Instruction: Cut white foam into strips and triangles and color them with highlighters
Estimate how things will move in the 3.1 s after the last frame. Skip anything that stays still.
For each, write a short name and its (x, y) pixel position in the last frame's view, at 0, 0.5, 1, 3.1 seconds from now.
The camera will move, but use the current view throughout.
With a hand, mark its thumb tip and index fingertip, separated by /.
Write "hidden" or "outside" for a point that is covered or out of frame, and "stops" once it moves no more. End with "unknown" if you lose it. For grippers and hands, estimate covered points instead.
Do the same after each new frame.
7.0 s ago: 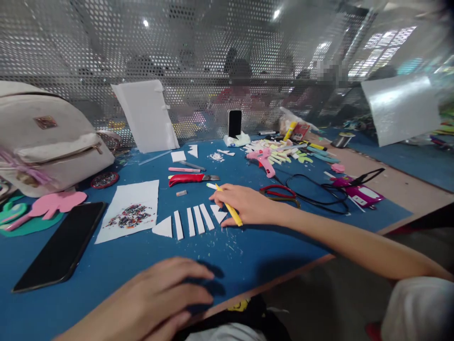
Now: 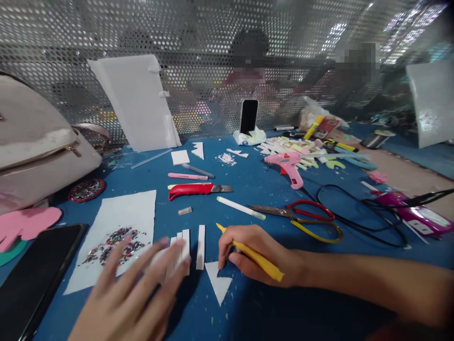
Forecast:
yellow highlighter: (253, 255) (251, 252) (240, 245) hidden
right hand: (229, 258)/(222, 261) (231, 249)/(225, 249) (230, 241)/(222, 234) outside

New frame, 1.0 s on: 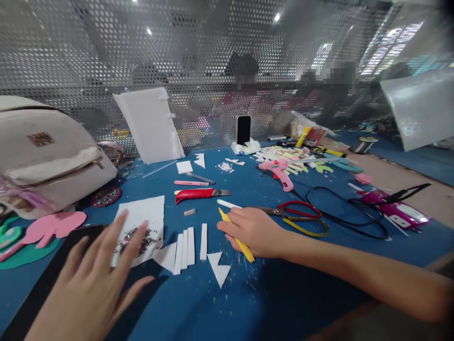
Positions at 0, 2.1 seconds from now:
right hand: (229, 235)/(222, 229) (13, 299)/(43, 225)

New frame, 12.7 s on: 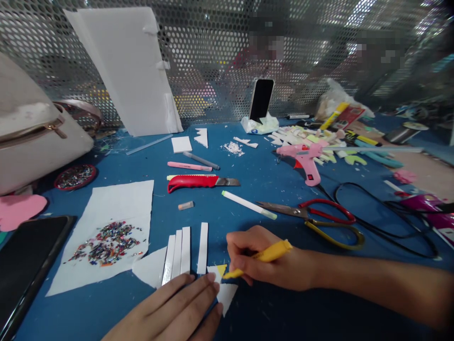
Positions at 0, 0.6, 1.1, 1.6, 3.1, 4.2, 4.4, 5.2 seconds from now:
yellow highlighter: (261, 258) (265, 264) (266, 268) (265, 266) (264, 263) stops
right hand: (227, 267)/(241, 270) (231, 274)/(244, 279) (232, 277)/(246, 283) (231, 277)/(249, 286) (233, 275)/(250, 281) (233, 272)/(251, 283) stops

